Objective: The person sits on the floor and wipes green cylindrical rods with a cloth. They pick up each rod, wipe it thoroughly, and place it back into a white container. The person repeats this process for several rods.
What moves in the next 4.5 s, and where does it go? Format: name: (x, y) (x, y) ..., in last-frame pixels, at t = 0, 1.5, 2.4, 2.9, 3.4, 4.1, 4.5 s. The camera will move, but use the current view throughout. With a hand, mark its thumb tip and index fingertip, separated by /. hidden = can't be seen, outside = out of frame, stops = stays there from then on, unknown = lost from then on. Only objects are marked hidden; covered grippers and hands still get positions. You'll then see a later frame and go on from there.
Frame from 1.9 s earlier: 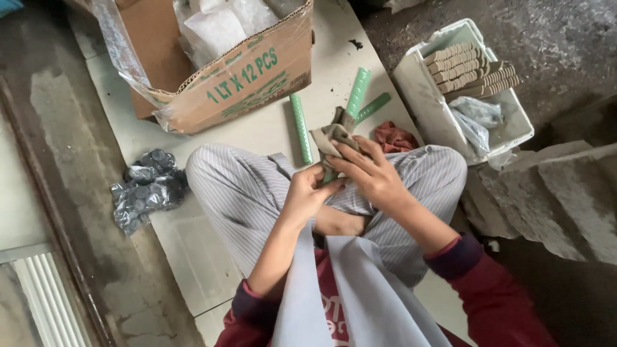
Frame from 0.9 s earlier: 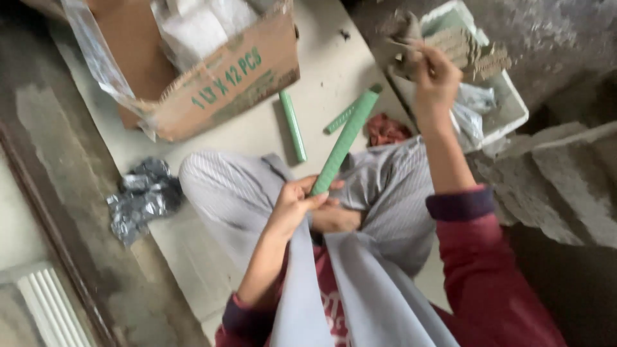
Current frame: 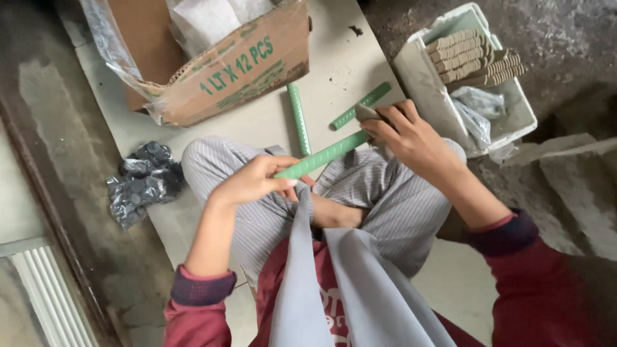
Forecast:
grey-brown wiping cloth: (371, 123) (344, 149) (367, 98) (358, 125) (393, 100) (356, 164) (356, 139)
green patterned rod: (330, 152) (338, 143) (335, 146) (327, 160) (338, 151) (301, 132) (297, 113)
left hand: (296, 184)/(311, 166) (299, 172)/(324, 196) (309, 168)/(313, 170) (326, 177)/(311, 164) (323, 176)/(310, 165) (310, 162)/(315, 132) (293, 156)/(303, 137)
right hand: (372, 130)/(365, 122) (331, 176)/(321, 172) (379, 115)/(363, 105) (337, 162)/(329, 162) (381, 124)/(367, 115) (356, 156)/(353, 147) (343, 170)/(340, 159)

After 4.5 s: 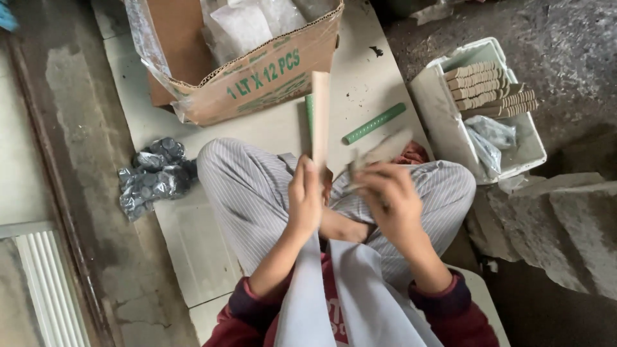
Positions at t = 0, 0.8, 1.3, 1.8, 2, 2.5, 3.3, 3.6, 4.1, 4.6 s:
grey-brown wiping cloth: (376, 158) (394, 120) (377, 154) (382, 159) (388, 161) (420, 166) (386, 151) (380, 161) (359, 167) (463, 135)
green patterned rod: (320, 127) (353, 162) (288, 134) (293, 142) stops
green patterned rod: (374, 123) (374, 123) (374, 123) (374, 123) (374, 123) (382, 113) (387, 109) (384, 139) (367, 167) (372, 183)
left hand: (311, 168)/(322, 151) (329, 189)/(341, 186) (302, 149)/(293, 146) (303, 158)/(292, 156) (304, 156)/(289, 153) (355, 145)/(349, 136) (361, 157)/(357, 143) (355, 186)/(359, 168) (337, 207)/(346, 202) (341, 217)/(355, 200)
right hand: (360, 186)/(359, 175) (396, 112)/(399, 112) (386, 147)/(388, 140) (388, 152)/(389, 146) (395, 155)/(399, 149) (435, 169)/(444, 164) (384, 158)/(386, 149) (389, 152)/(378, 147) (378, 198)/(362, 175) (483, 140)/(485, 116)

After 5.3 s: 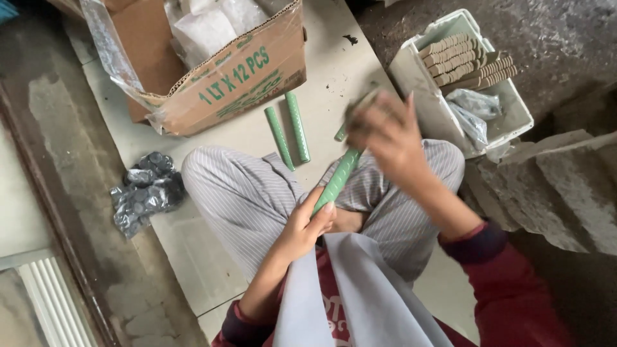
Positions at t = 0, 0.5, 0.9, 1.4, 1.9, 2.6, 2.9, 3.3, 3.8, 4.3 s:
grey-brown wiping cloth: (364, 114) (349, 163) (372, 119) (385, 138) (397, 157) (331, 175) (349, 128) (342, 163) (320, 171) (333, 176)
green patterned rod: (344, 168) (351, 150) (331, 169) (313, 151) (289, 141) (331, 165) (333, 169) (298, 141) (287, 136) (273, 131)
left hand: (329, 204)/(341, 200) (325, 198)/(337, 198) (314, 201)/(328, 197) (256, 187)/(282, 139) (284, 178)/(322, 175) (296, 189)/(334, 215) (316, 190)/(335, 221) (302, 157)/(305, 157) (291, 152)/(288, 151) (292, 145)/(284, 138)
right hand: (363, 142)/(345, 132) (356, 176)/(338, 178) (367, 133)/(350, 132) (377, 144)/(382, 133) (397, 189)/(389, 159) (353, 164)/(352, 165) (344, 139)/(342, 143) (342, 134)/(344, 141) (301, 156)/(301, 157) (326, 158)/(325, 155)

